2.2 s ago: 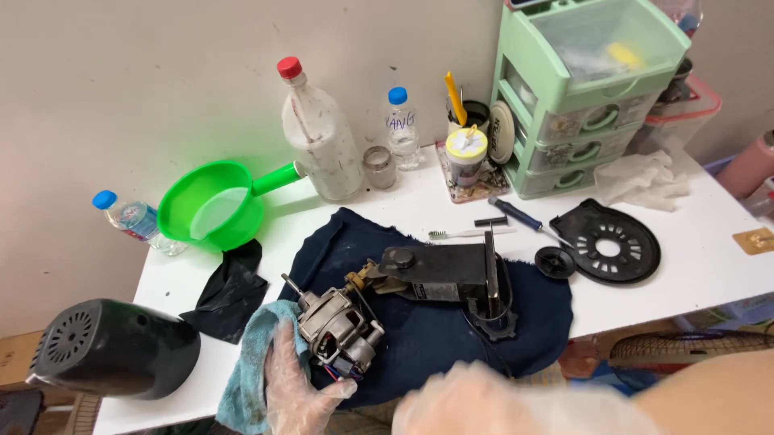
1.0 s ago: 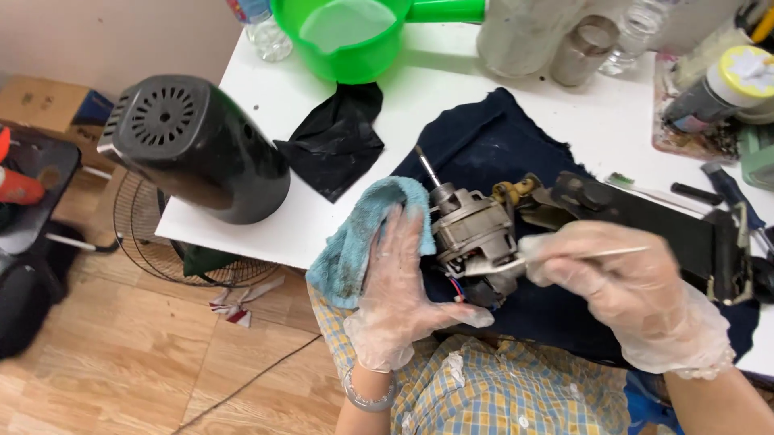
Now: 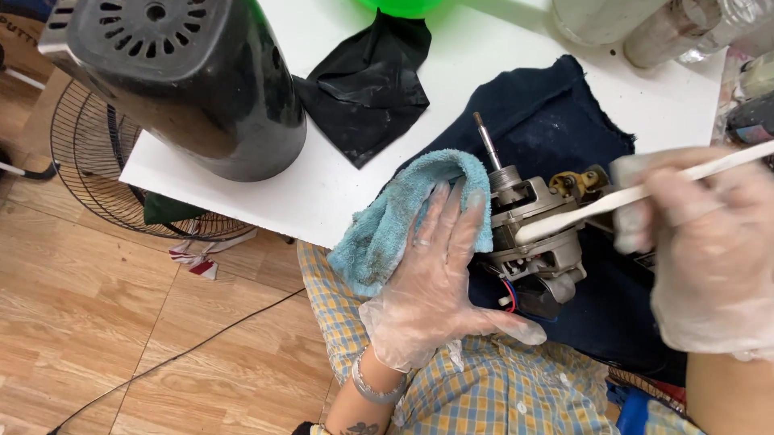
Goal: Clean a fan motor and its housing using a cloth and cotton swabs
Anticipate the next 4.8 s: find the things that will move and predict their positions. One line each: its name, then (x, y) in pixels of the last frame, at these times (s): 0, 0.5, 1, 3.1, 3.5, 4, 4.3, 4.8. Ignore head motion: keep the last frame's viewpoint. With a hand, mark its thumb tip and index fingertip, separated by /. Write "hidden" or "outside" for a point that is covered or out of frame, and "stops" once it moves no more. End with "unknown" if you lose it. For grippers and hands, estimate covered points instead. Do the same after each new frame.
white toothbrush: (641, 191) (611, 206) (599, 217) (646, 215) (684, 231) (670, 231) (648, 238) (648, 203)
light blue cloth: (402, 217) (402, 219) (403, 219) (454, 190) (444, 208) (422, 197) (420, 198) (406, 194)
fan motor with black mounting arm: (574, 211) (562, 215) (574, 210) (601, 226) (640, 211) (620, 195) (615, 196) (606, 182)
left hand: (526, 337)/(477, 199) (527, 339)/(476, 200) (526, 336)/(477, 196) (521, 312)/(486, 190) (555, 318)/(496, 184) (539, 316)/(481, 181) (539, 318)/(479, 179) (523, 298)/(450, 171)
right hand: (627, 181)/(615, 177) (604, 191)/(586, 188) (604, 197)/(581, 202) (677, 207)/(646, 203) (702, 223)/(688, 218) (677, 239)/(688, 211) (685, 240)/(669, 237) (666, 195)/(651, 190)

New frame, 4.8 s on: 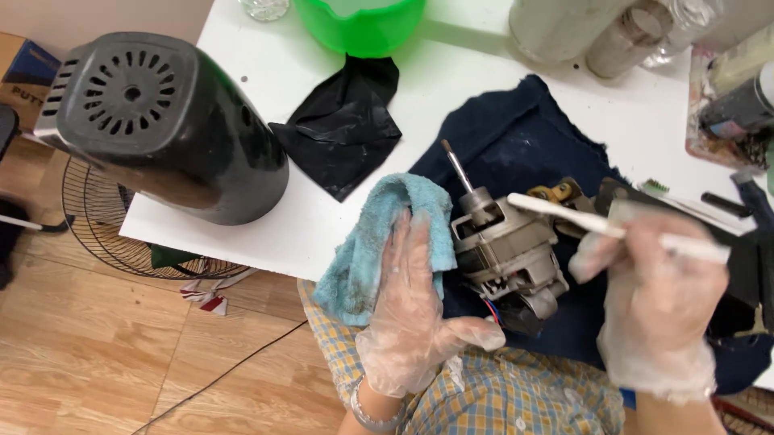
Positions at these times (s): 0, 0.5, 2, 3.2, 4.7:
white toothbrush: (614, 228) (625, 260) hidden hidden (750, 245)
light blue cloth: (375, 242) (377, 238) (411, 229) (421, 177) (431, 163)
fan motor with black mounting arm: (562, 217) (553, 216) (603, 232) (601, 218) (569, 207)
left hand: (494, 338)/(418, 213) (491, 356)/(423, 219) (468, 284)/(493, 221) (447, 239)/(498, 192) (465, 235)/(491, 173)
right hand: (631, 220)/(616, 215) (656, 260)/(634, 249) (729, 370)/(739, 349) outside (743, 240)/(686, 224)

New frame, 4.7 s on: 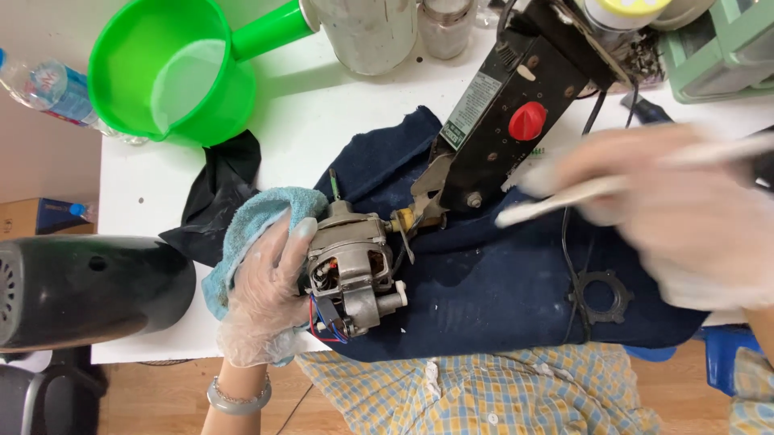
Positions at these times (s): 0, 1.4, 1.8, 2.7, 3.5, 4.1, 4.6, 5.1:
white toothbrush: (629, 181) (567, 166) (599, 192) (544, 242) (578, 242) (639, 112) (604, 88) (576, 134)
left hand: (334, 274)/(306, 225) (332, 271)/(303, 227) (332, 271)/(305, 225) (341, 273)/(305, 227) (342, 278)/(310, 227) (348, 286)/(309, 225) (339, 279)/(311, 226) (346, 285)/(311, 228)
right hand: (615, 181)/(568, 176) (555, 141)/(535, 156) (575, 203)/(567, 199) (538, 257)/(532, 243) (559, 248)/(558, 243) (665, 158)/(642, 113) (626, 127)/(592, 139) (615, 125)/(589, 161)

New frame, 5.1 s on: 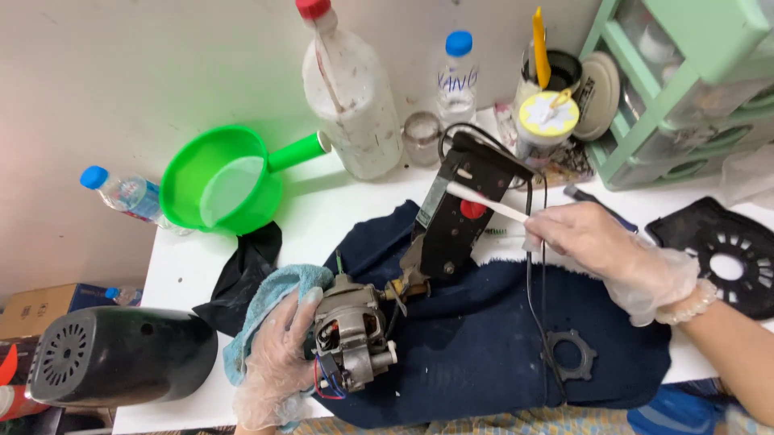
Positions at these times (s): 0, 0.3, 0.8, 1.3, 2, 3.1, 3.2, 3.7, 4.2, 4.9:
white toothbrush: (514, 214) (543, 173) (538, 223) (345, 217) (245, 187) (236, 173) (249, 182) (236, 176) (472, 360) (524, 378)
light blue cloth: (266, 304) (264, 303) (265, 304) (243, 315) (246, 317) (273, 315) (273, 317) (272, 322) (277, 326) (281, 323)
left hand: (342, 345)/(313, 293) (344, 345)/(313, 292) (340, 343)/(312, 292) (324, 340)/(305, 294) (314, 360)/(294, 292) (264, 333)/(264, 297) (262, 334)/(262, 298) (262, 331)/(262, 297) (271, 330)/(273, 298) (278, 329)/(280, 299)
right hand: (539, 207)/(528, 234) (551, 204)/(541, 221) (565, 221)/(552, 241) (380, 216)/(360, 204) (249, 181)/(260, 170) (249, 177)/(269, 181) (254, 174)/(271, 182) (255, 179)/(257, 183) (502, 374)/(473, 356) (567, 406)/(548, 395)

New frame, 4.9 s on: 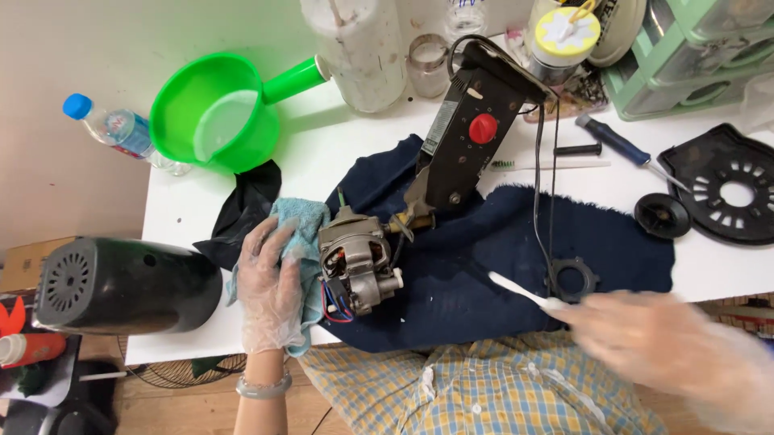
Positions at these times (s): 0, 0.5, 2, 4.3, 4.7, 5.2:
white toothbrush: (538, 300) (520, 106) (526, 121) (549, 118) (523, 147) (521, 144)
light blue cloth: (295, 248) (302, 244) (297, 229) (284, 224) (285, 220) (280, 218)
left hand: (292, 252)/(292, 225) (294, 251)/(293, 222) (301, 255)/(297, 229) (336, 265)/(337, 248) (353, 229)/(353, 211) (356, 150)/(357, 136)
right hand: (580, 323)/(563, 313) (549, 136)/(543, 117) (563, 133)/(546, 119) (580, 138)/(559, 127) (554, 163)/(539, 153) (540, 154)/(530, 151)

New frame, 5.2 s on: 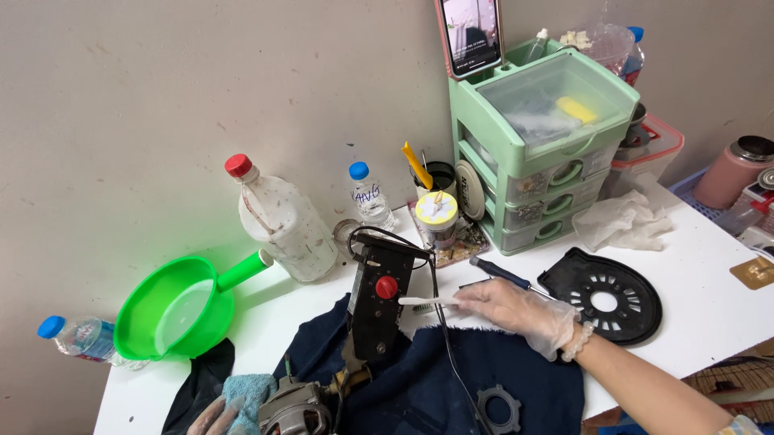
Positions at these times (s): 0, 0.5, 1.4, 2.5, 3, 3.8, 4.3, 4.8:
white toothbrush: (438, 301) (440, 309) (434, 266) (411, 261) (422, 262) (417, 259) (452, 271) (441, 270)
light blue cloth: (246, 399) (249, 409) (248, 426) (252, 405) (251, 413) (248, 421) stops
left hand: (319, 312)/(318, 299) (238, 434)/(240, 404) outside/(241, 414) (245, 431)/(247, 406) outside/(242, 411) outside/(238, 415) stops
right hand: (452, 308)/(449, 304) (458, 311)/(458, 320) (453, 279)/(455, 284) (427, 276)/(442, 295) (443, 277)/(452, 288) (438, 269)/(449, 284) (474, 287)/(486, 295) (461, 285)/(465, 294)

